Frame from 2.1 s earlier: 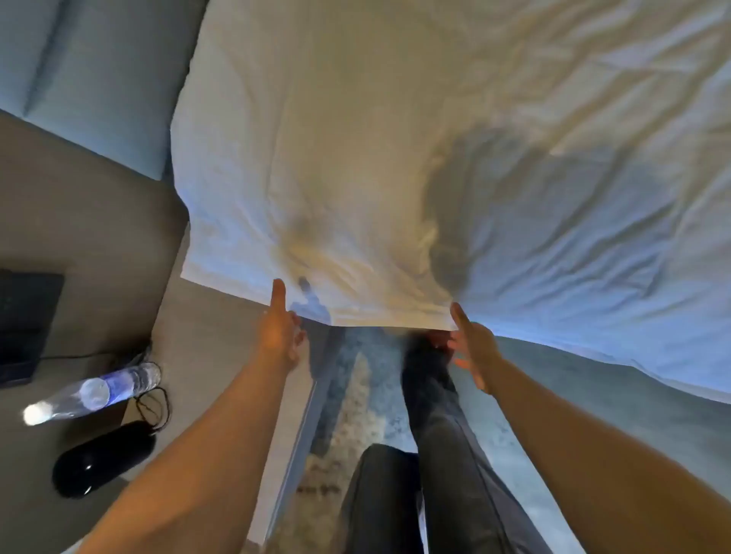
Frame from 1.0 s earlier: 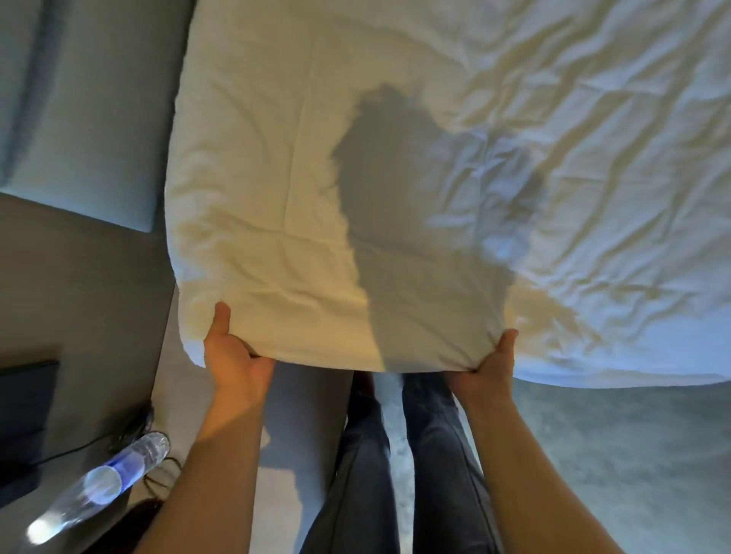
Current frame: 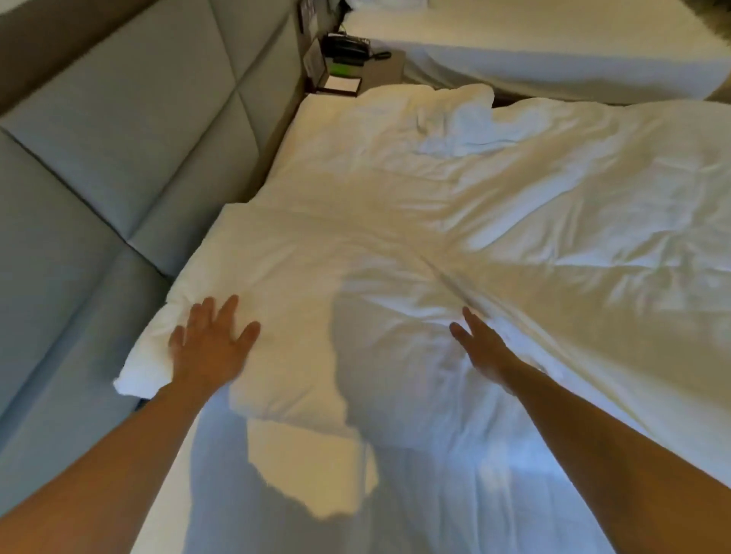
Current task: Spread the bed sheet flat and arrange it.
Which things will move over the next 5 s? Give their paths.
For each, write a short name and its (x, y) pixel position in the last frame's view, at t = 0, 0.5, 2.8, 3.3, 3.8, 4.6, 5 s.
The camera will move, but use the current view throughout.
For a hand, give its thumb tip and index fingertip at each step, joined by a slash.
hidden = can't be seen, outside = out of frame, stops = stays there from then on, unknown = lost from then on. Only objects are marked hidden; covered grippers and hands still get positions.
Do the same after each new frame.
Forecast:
white duvet (bed sheet): (491, 263) (449, 262) (615, 254) (664, 277) (723, 294) outside outside
left hand: (254, 319)/(234, 297) (243, 303)/(182, 309) (548, 310)/(510, 280) (650, 350)/(618, 321) outside outside outside
right hand: (447, 319)/(464, 306) (496, 320)/(540, 328) outside outside outside outside outside

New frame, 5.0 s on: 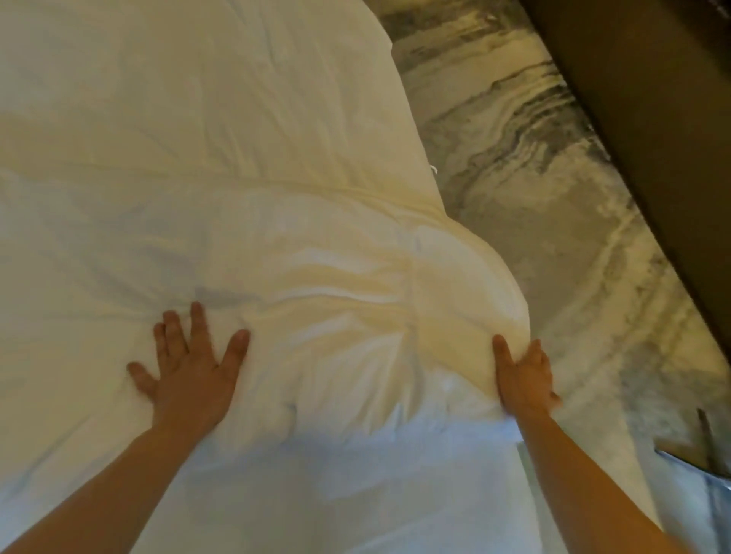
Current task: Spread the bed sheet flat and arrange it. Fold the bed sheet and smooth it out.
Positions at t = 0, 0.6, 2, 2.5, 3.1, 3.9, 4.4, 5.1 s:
white duvet (bed sheet): (206, 217) (261, 254) (367, 206) (338, 214) (355, 156) (361, 152) (382, 121) (359, 94)
left hand: (238, 334)/(195, 306) (294, 360)/(255, 340) (433, 217)/(389, 219) (388, 199)/(357, 185) (418, 164)/(386, 178) (447, 142)/(453, 148) (446, 161)/(441, 169) (434, 166)/(433, 174)
right hand: (498, 337)/(530, 348) (529, 370)/(516, 381) (555, 182)/(522, 201) (472, 204)/(465, 213) (414, 85)/(405, 110) (407, 60)/(399, 68) (407, 51)/(393, 60) (397, 5)/(385, 10)

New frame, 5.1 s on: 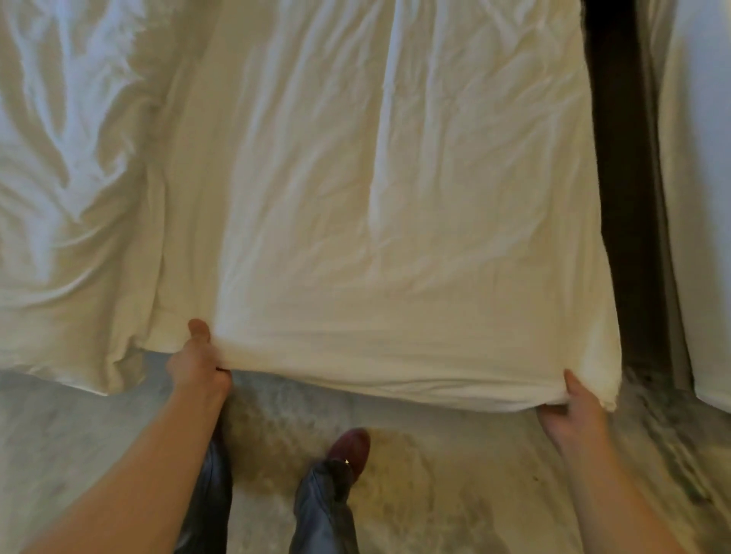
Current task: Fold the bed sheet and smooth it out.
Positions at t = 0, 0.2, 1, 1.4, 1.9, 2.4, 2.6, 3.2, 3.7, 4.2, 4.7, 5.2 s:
white duvet (bed sheet): (286, 171) (275, 164) (225, 133) (162, 161) (116, 136) (152, 162) (154, 162) (141, 158) (99, 116) (35, 72) (82, 38) (145, 17)
left hand: (202, 315)/(204, 321) (199, 310)/(202, 317) (271, 228)/(304, 246) (268, 273)/(267, 262) (128, 257)/(119, 234) (148, 255)/(137, 240) (152, 255)/(140, 235) (141, 254)/(136, 244) (91, 282)/(94, 294) outside outside (57, 26)/(81, 44)
right hand: (559, 361)/(565, 357) (597, 353)/(573, 345) (355, 320)/(324, 248) (303, 366)/(330, 376) (313, 320)/(319, 312) (406, 373)/(396, 357) (409, 389)/(391, 368) (390, 402)/(378, 398) (118, 207)/(198, 199) (105, 208)/(182, 215) (111, 143)/(175, 187) (140, 156)/(191, 197)

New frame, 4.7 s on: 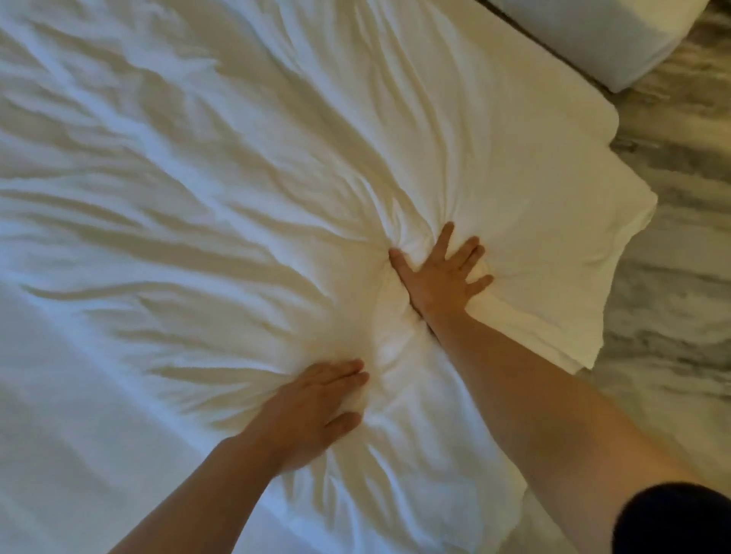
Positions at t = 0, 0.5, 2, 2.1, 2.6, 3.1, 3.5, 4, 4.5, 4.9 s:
white duvet (bed sheet): (286, 206) (300, 142) (279, 126) (273, 123) (214, 77) (179, 35) (190, 37) (148, 19) outside (135, 4)
left hand: (360, 409)/(368, 367) (331, 188)/(336, 191) (256, 8)/(250, 8) (234, 9)/outside (215, 44)/(221, 37) outside outside outside outside outside
right hand: (393, 249)/(452, 228) (401, 242)/(457, 226) (340, 159)/(387, 149) (339, 158)/(386, 149) (276, 40)/(326, 39) (217, 35)/(255, 30) (225, 42)/(260, 34) (208, 3)/(248, 3) outside outside

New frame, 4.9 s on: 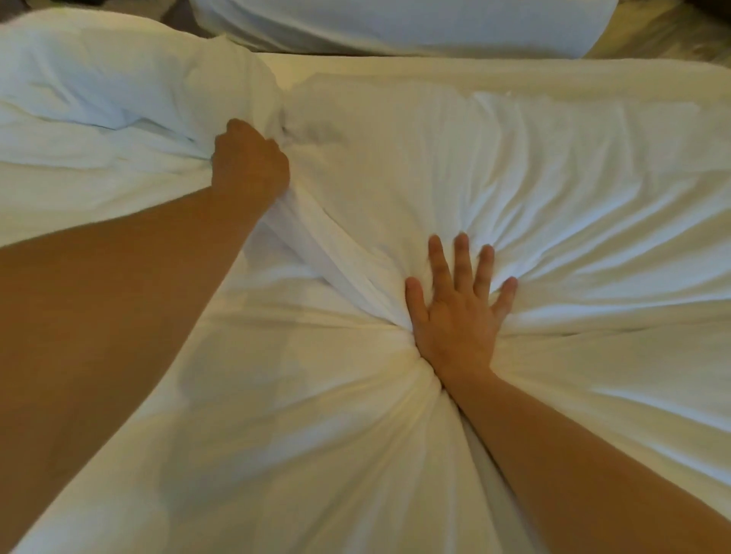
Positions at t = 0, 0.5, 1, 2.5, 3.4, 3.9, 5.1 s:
white duvet (bed sheet): (383, 320) (341, 324) (318, 326) (61, 338) outside outside outside
left hand: (277, 137)/(244, 136) (162, 279)/(166, 262) (180, 280)/(193, 263) outside outside outside outside
right hand: (416, 281)/(443, 240) (422, 278)/(441, 238) (215, 249)/(246, 208) outside/(22, 202) (63, 286)/(101, 241) (62, 284)/(98, 240) outside/(34, 251)

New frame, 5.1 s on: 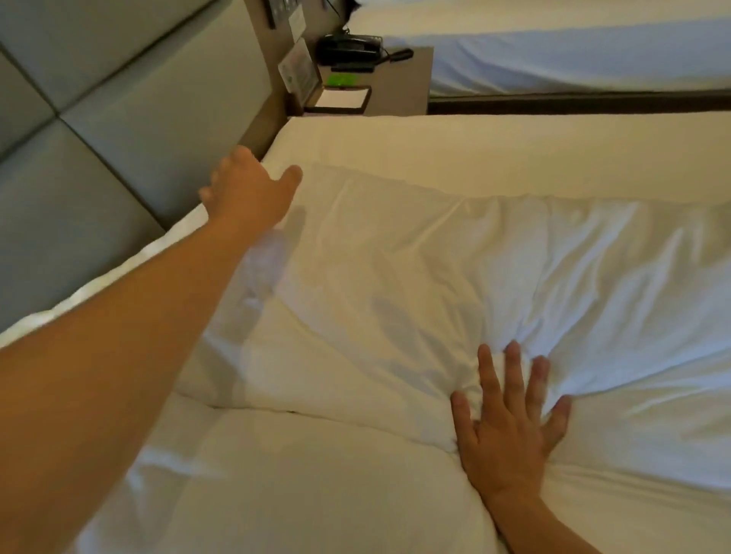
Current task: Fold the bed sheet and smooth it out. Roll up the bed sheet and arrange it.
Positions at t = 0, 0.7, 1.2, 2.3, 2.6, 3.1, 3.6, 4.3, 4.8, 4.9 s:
white duvet (bed sheet): (434, 411) (429, 391) (407, 400) (405, 465) (434, 466) hidden hidden outside outside outside
right hand: (461, 396)/(488, 351) (464, 395)/(489, 349) (464, 394)/(487, 350) (448, 434)/(468, 381) (433, 447)/(455, 380) outside outside outside outside outside

